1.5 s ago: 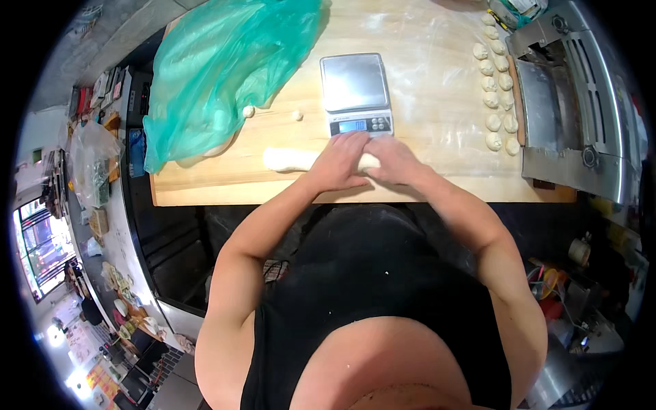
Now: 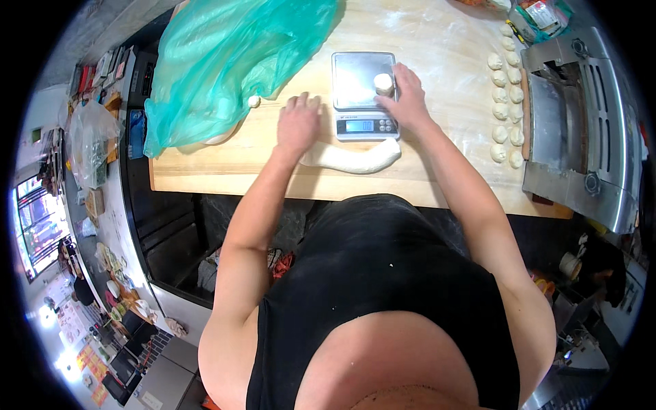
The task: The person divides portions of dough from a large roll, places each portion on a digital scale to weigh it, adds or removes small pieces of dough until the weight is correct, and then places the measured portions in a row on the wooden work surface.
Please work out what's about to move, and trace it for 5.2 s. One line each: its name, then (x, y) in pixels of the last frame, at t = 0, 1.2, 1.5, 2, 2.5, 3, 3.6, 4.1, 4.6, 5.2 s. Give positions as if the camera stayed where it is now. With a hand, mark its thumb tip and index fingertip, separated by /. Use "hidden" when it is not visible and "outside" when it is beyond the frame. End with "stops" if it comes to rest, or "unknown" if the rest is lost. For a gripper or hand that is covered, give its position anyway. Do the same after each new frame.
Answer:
round dough portion: (383, 84) (385, 84) (388, 90) (387, 88) (386, 87) (385, 85) (385, 85) (385, 85) (385, 86) (457, 45)
small dough scrap: hidden (372, 78) (376, 77) (385, 75) (379, 85) (366, 78) (360, 77) (329, 96) (302, 114) (302, 114)
left hand: (320, 109)/(317, 100) (374, 77)/(376, 73) (385, 97)/(387, 79) (381, 69)/(389, 87) (382, 74)/(391, 91) (365, 70)/(374, 79) (365, 77)/(369, 72) (318, 92)/(316, 97) (323, 197)/(318, 166) (350, 173)/(345, 148)
right hand: (382, 91)/(396, 68) (394, 79)/(397, 73) (391, 87)/(393, 90) (385, 78)/(385, 74) (393, 76)/(392, 76) (392, 78)/(390, 72) (397, 71)/(398, 70) (416, 79)/(415, 74) (395, 86)/(391, 64) (455, 45)/(456, 38)

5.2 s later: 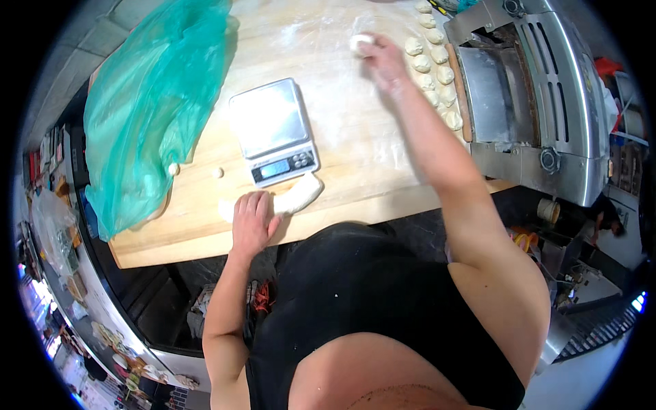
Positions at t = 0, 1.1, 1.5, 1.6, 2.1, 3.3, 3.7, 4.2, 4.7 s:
long dough roll: (277, 203) (289, 186) (245, 220) (241, 219) (227, 246) (247, 207) stops
round dough portion: (361, 44) (409, 28) stops
small dough scrap: (217, 172) (217, 172) (217, 172) (217, 172) (217, 172) hidden (248, 116) (245, 121) hidden
left hand: (280, 217)/(267, 193) (285, 201)/(278, 178) (295, 194)/(279, 167) (277, 206)/(267, 180) (256, 247)/(257, 222) (261, 118)/(274, 120) (250, 108)/(252, 107) (245, 111)/(255, 120) (259, 108)/(267, 119)
right hand: (359, 45)/(361, 35) (280, 190)/(273, 153) (244, 209)/(232, 193) (243, 220)/(226, 178) (244, 158)/(247, 136) (269, 129)/(269, 122) (286, 128)/(281, 131) (268, 114)/(266, 103) (268, 118)/(270, 109)

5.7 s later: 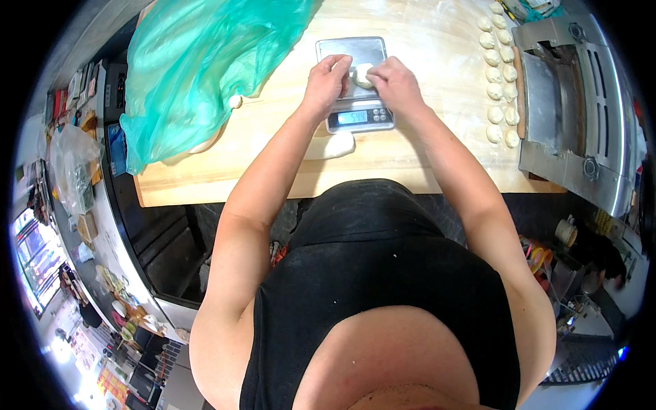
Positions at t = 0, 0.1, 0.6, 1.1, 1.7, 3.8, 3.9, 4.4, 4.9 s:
round dough portion: (363, 76) (363, 77) (366, 77) (425, 35) (482, 4) stops
small dough scrap: hidden (340, 67) hidden hidden hidden (263, 90) stops
left hand: (351, 64)/(353, 60) (358, 67)/(356, 61) (361, 66)/(356, 62) (371, 55)/(380, 76) (352, 63)/(361, 61) (270, 84)/(268, 85) stops
right hand: (373, 77)/(371, 72) (375, 74)/(372, 68) (394, 64)/(389, 64) (378, 69)/(378, 67) (378, 64)/(379, 62) (477, 21)/(493, 21) (477, 29)/(492, 25) (478, 56)/(493, 50) (483, 71)/(498, 67)

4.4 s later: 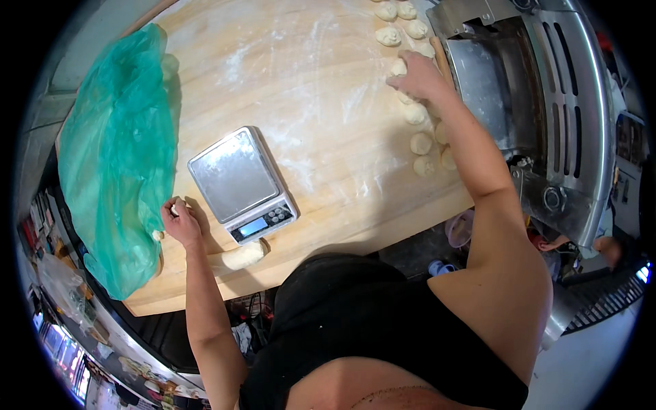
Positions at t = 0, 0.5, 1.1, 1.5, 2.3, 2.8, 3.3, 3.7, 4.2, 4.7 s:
long dough roll: (237, 258) (237, 258) (237, 258) (237, 258) (218, 272) (229, 301) (231, 322) (221, 271) (239, 265) (239, 265)
round dough portion: hidden hidden hidden hidden hidden hidden (226, 290) (254, 156) (247, 174) (247, 174)
small dough scrap: (175, 209) (175, 208) (174, 205) (176, 207) (204, 249) (204, 249) (204, 249) (204, 249) hidden hidden
left hand: (178, 200)/(177, 200) (179, 199)/(177, 199) (178, 195)/(177, 195) (183, 197)/(181, 192) (260, 271)/(240, 245) (265, 279)/(250, 253) (263, 306)/(262, 282) (282, 256)/(269, 218) (231, 211)/(226, 203) (216, 215)/(210, 203)
right hand: (384, 70)/(404, 50) (394, 88)/(416, 70) (409, 139)/(435, 118) (412, 155)/(434, 142) (268, 250)/(246, 242) (223, 283)/(209, 282) (236, 230)/(226, 217) (261, 131)/(264, 108) (306, 126)/(306, 126) (320, 170)/(314, 156)

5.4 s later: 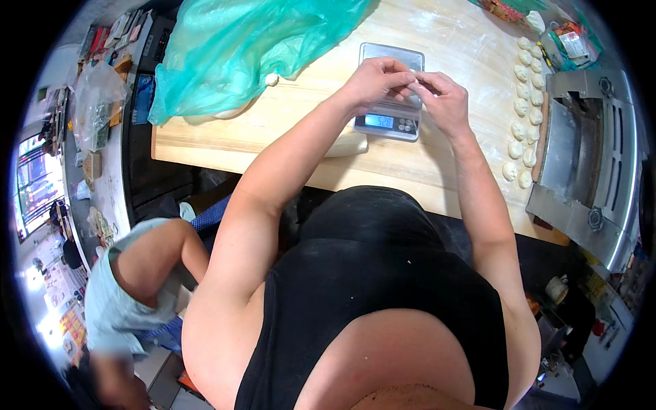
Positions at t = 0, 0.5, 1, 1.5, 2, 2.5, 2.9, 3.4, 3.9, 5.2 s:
long dough roll: (341, 146) (341, 146) (341, 146) (341, 146) (341, 146) (341, 146) (341, 146) (323, 150) hidden (398, 152)
round dough portion: (408, 80) (409, 81) (409, 81) (409, 81) (409, 82) (487, 53) (497, 41) (507, 27) stops
small dough scrap: (414, 79) (362, 65) hidden hidden hidden (330, 83) (333, 89) stops
left hand: (413, 76)/(413, 78) (361, 60)/(358, 56) (410, 51)/(421, 70) (407, 57)/(411, 76) (390, 75)/(394, 71) (340, 84)/(334, 82) (336, 118)/(332, 94) (351, 161)/(346, 133) (354, 371)/(299, 382) (411, 171)/(419, 138)
right hand: (413, 85)/(413, 74) (419, 76)/(422, 78) (414, 66)/(412, 61) (409, 72)/(407, 70) (414, 71)/(416, 59) (482, 53)/(489, 51) (507, 25)/(514, 25) (370, 154)/(357, 130) (363, 152)/(350, 132) (385, 172)/(374, 116)

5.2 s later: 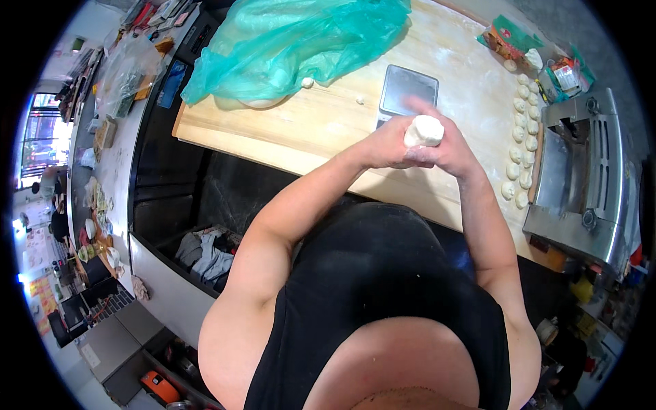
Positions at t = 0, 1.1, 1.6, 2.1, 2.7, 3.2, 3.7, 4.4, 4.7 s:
long dough roll: (423, 133) (380, 114) stops
small dough scrap: (360, 100) (408, 93) (432, 87) (399, 83) (435, 80) hidden hidden hidden hidden
left hand: (430, 158)/(437, 134) (405, 90)/(406, 87) (432, 82)/(428, 88) (398, 75)/(399, 77) (430, 76)/(431, 85) (419, 104)/(427, 96) (422, 92)/(423, 93) (432, 88)/(436, 100) (426, 87)/(426, 90)
right hand: (411, 151)/(404, 107) (425, 100)/(425, 87) (431, 94)/(429, 90) (428, 101)/(435, 105) (443, 81)/(439, 81) (440, 102)/(440, 98) (444, 97)/(440, 96) (436, 97)/(434, 96) (443, 87)/(440, 86)

